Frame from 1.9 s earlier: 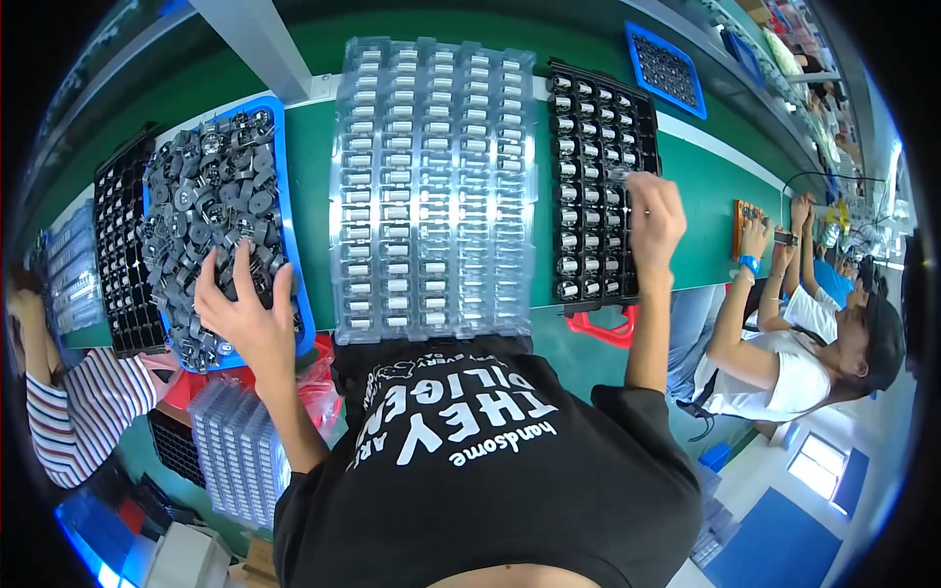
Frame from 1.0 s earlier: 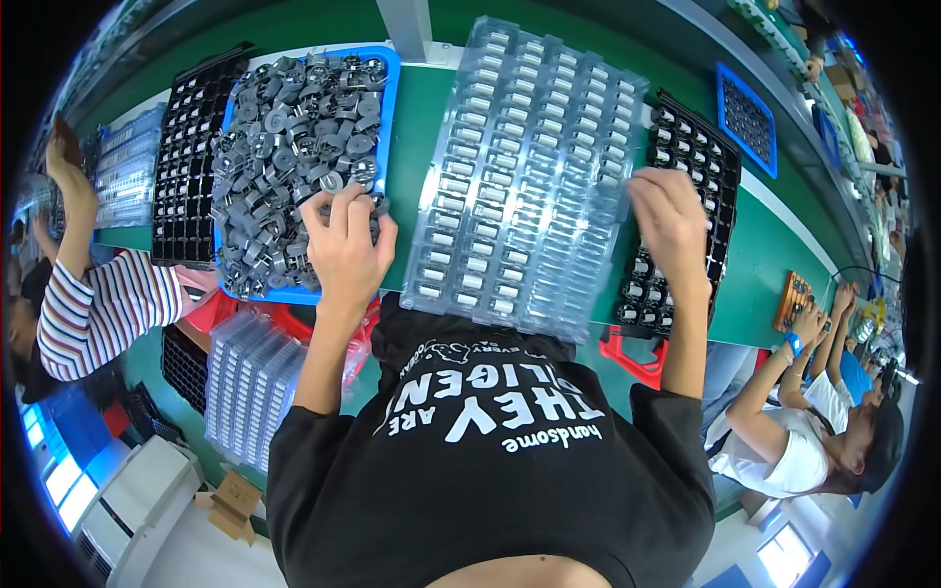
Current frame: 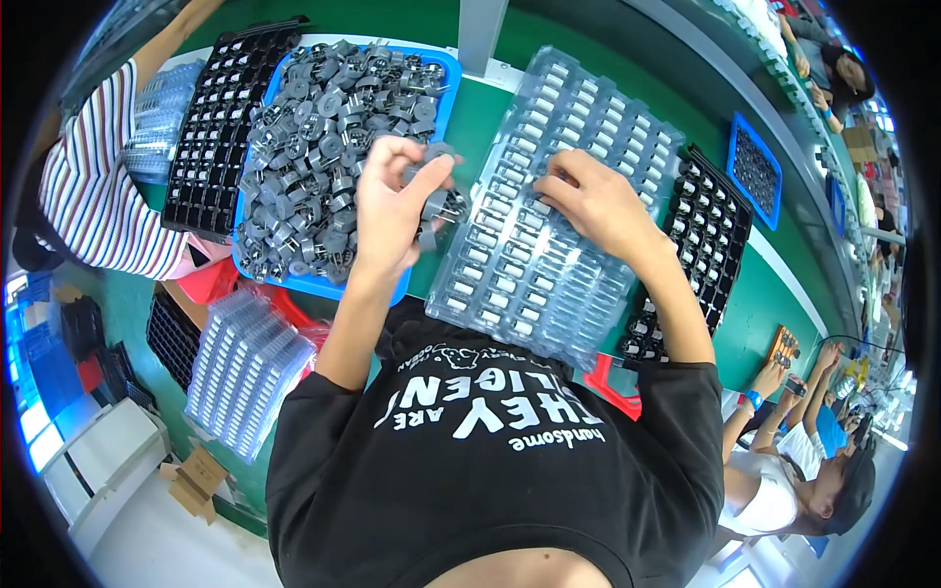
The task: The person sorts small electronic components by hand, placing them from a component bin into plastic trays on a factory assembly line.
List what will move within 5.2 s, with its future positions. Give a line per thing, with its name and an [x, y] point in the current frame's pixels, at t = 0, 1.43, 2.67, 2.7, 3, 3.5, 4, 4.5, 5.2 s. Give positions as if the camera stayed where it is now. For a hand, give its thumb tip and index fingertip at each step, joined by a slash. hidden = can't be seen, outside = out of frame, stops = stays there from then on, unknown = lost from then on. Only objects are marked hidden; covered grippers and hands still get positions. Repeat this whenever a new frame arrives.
bunch of grey plastic pronged caps: [437, 198] [520, 289] [516, 322] [515, 322] [512, 326] [511, 330] [511, 344] [513, 362] [513, 371]
grey-capped component: hidden [577, 217] [546, 266] [546, 266] [546, 270] [549, 275] [547, 294] [548, 318] [563, 324]
left hand: [440, 160]/[423, 152] [552, 229]/[553, 278] [555, 271]/[552, 290] [556, 274]/[552, 292] [560, 286]/[549, 297] [564, 287]/[555, 304] [574, 312]/[569, 312] [576, 345]/[570, 341] [572, 349]/[564, 351]
right hand: [555, 201]/[548, 188] [581, 230]/[584, 206] [561, 296]/[571, 271] [559, 301]/[573, 272] [559, 304]/[576, 274] [564, 299]/[574, 277] [578, 314]/[572, 288] [587, 336]/[572, 307] [583, 342]/[575, 318]

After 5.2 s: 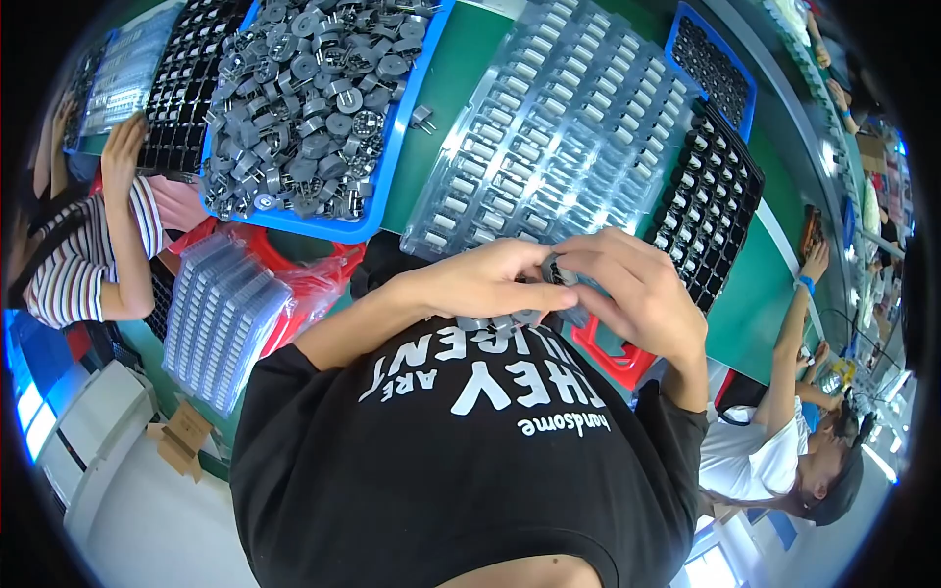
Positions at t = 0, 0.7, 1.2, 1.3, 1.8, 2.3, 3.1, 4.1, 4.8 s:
bunch of grey plastic pronged caps: [497, 319] [503, 306] [485, 316] [488, 317] [491, 312] [485, 318] [472, 292] [468, 296] [477, 303]
grey-capped component: [556, 269] [552, 257] [712, 260] [715, 263] [706, 259] hidden hidden hidden hidden
grey-capped component: hidden hidden hidden hidden hidden hidden hidden [533, 238] [503, 228]
left hand: [565, 298]/[555, 300] [543, 261]/[554, 260] [496, 317]/[515, 312] [495, 323]/[517, 315] [516, 305]/[521, 300] [512, 285]/[525, 275] [500, 244]/[509, 263] [463, 192]/[513, 249] [477, 196]/[521, 230]
right hand: [578, 291]/[571, 263] [564, 277]/[572, 260] [715, 271]/[720, 268] [720, 274]/[724, 271] [708, 266]/[711, 260] [647, 245]/[649, 230] [557, 243]/[540, 225] [539, 251]/[542, 222] [531, 272]/[516, 229]

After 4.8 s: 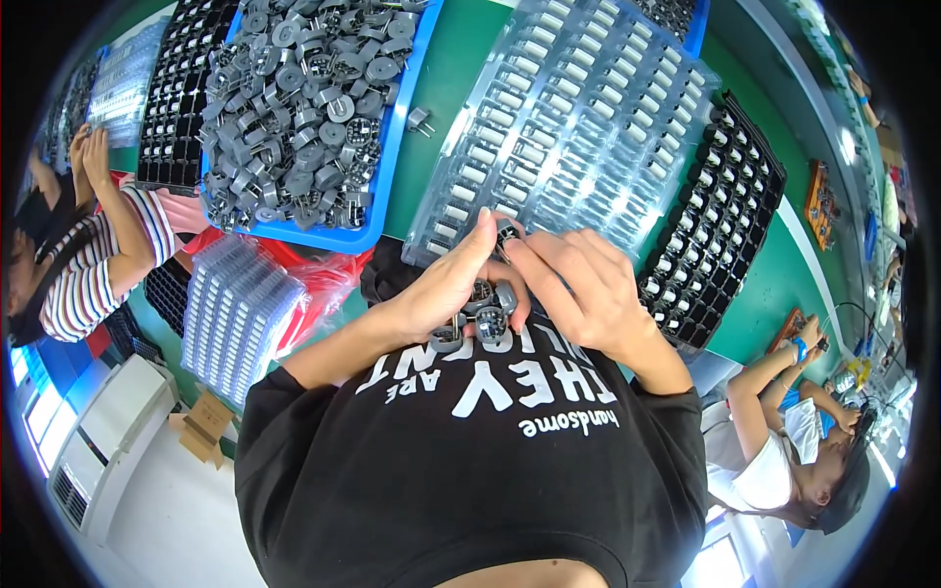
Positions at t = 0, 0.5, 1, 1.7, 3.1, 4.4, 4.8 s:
bunch of grey plastic pronged caps: [482, 312] [486, 313] [481, 317] [500, 308] [463, 300] [474, 307] [475, 289]
grey-capped component: [507, 235] [512, 239] [535, 248] [718, 276] hidden hidden hidden
grey-capped component: hidden hidden hidden hidden [546, 270] [513, 293] [511, 274]
left hand: [479, 204]/[529, 233] [489, 209]/[534, 248] [517, 249]/[540, 255] [519, 320]/[529, 296] [480, 267]/[504, 260] [499, 278]/[512, 284] [496, 274]/[505, 267]
right hand: [536, 282]/[520, 240] [537, 273]/[523, 236] [559, 258]/[564, 252] [722, 288]/[723, 282] [552, 275]/[556, 260] [543, 316]/[528, 292] [529, 294]/[534, 282]

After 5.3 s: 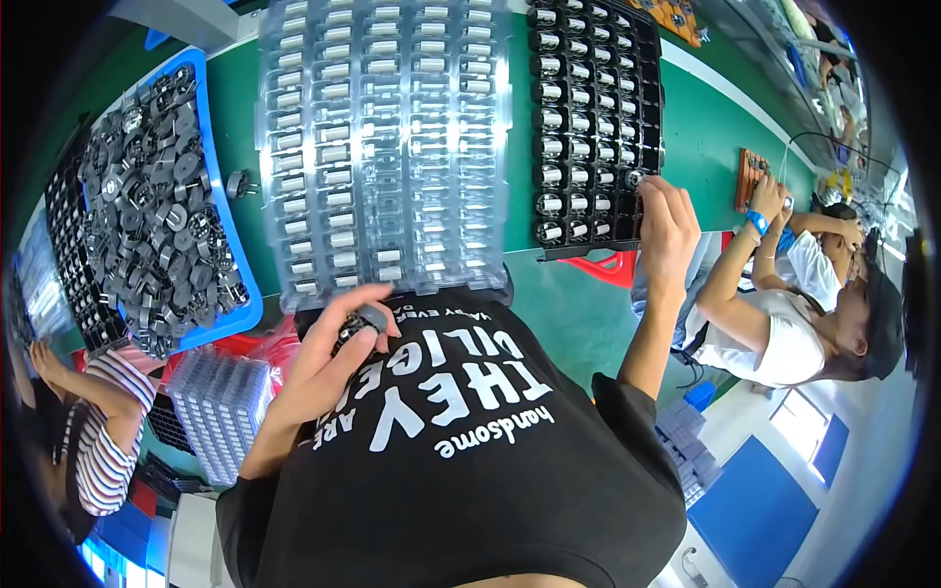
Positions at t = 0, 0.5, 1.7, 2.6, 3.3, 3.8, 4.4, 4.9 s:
bunch of grey plastic pronged caps: [363, 326] [357, 316] [330, 259] [315, 271] [320, 276] [326, 271] [364, 247] [377, 253]
grey-capped component: hidden hidden [357, 243] [361, 251] [351, 253] [359, 249] [419, 211] [637, 199]
left hand: [373, 335]/[389, 301] [372, 319]/[379, 283] [361, 263]/[346, 219] [320, 253]/[315, 243] [336, 264]/[313, 262] [345, 260]/[320, 257] [373, 234]/[376, 203] [381, 228]/[408, 215]
right hand: [651, 198]/[646, 187] [625, 192]/[624, 179] [379, 257]/[360, 236] [382, 263]/[357, 238] [389, 258]/[351, 247] [395, 256]/[356, 242] [445, 221]/[448, 212] [658, 216]/[655, 206]

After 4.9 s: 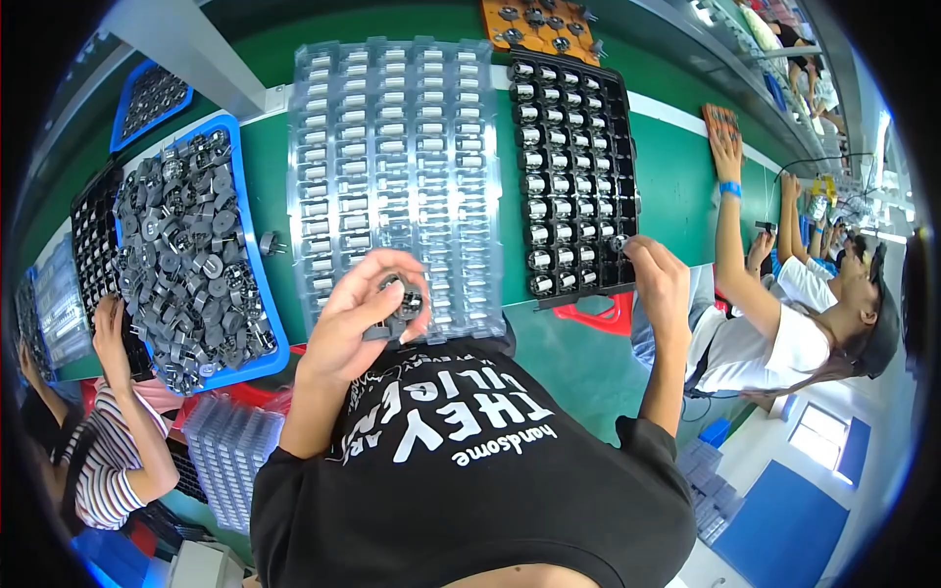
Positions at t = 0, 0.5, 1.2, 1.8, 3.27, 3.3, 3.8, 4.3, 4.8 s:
bunch of grey plastic pronged caps: [394, 306] [345, 291] [322, 312] [338, 310] [387, 314] [390, 314] [383, 304] [348, 290] [345, 279]
grey-capped component: [619, 244] [599, 254] hidden hidden hidden hidden hidden hidden hidden
grey-capped component: hidden hidden hidden [402, 311] [584, 247] [600, 254] [609, 274] hidden hidden
left hand: [397, 284]/[419, 274] [325, 259]/[340, 259] [309, 301]/[316, 264] [334, 311]/[343, 276] [394, 297]/[408, 261] [396, 296]/[412, 261] [391, 288]/[409, 248] [344, 275]/[363, 248] [353, 269]/[361, 222]
right hand: [639, 256]/[635, 248] [602, 265]/[599, 252] [433, 333]/[420, 328] [408, 321]/[393, 303] [591, 259]/[589, 253] [608, 264]/[607, 258] [621, 285]/[617, 275] [509, 173]/[497, 163] [495, 165]/[478, 156]

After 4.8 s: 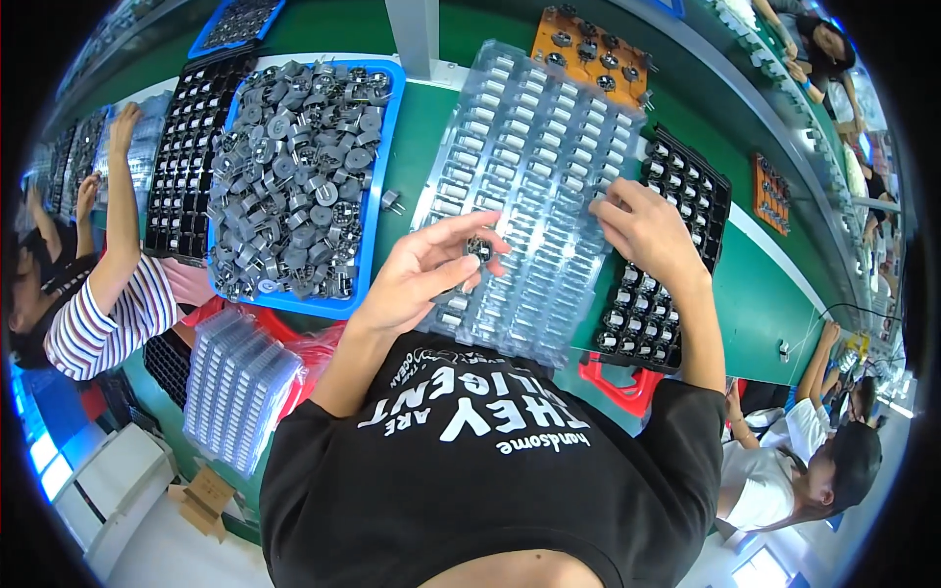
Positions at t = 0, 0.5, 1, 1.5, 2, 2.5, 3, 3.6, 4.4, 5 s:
bunch of grey plastic pronged caps: [463, 265] [471, 268] [456, 280] [449, 282] [452, 285] [448, 282] [483, 339] [472, 312] [459, 275] [465, 244]
grey-capped component: [597, 203] [578, 236] [494, 279] [488, 279] [491, 283] [489, 270] [715, 285] [719, 189] hidden hidden
small white cylindrical component: hidden hidden hidden hidden hidden hidden hidden hidden [574, 180] [582, 204]
left hand: [478, 260]/[497, 222] [487, 292]/[484, 242] [491, 308]/[472, 252] [489, 309]/[471, 253] [493, 313]/[471, 260] [495, 299]/[467, 266] [495, 299]/[500, 325] [493, 313]/[508, 311] [452, 276]/[443, 261] [434, 241]/[447, 224]
right hand: [611, 224]/[603, 211] [589, 244]/[589, 230] [515, 292]/[513, 268] [512, 293]/[506, 269] [512, 298]/[504, 272] [510, 287]/[506, 264] [722, 293]/[724, 289] [722, 198]/[723, 197] [586, 190]/[576, 181] [572, 207]/[572, 197]

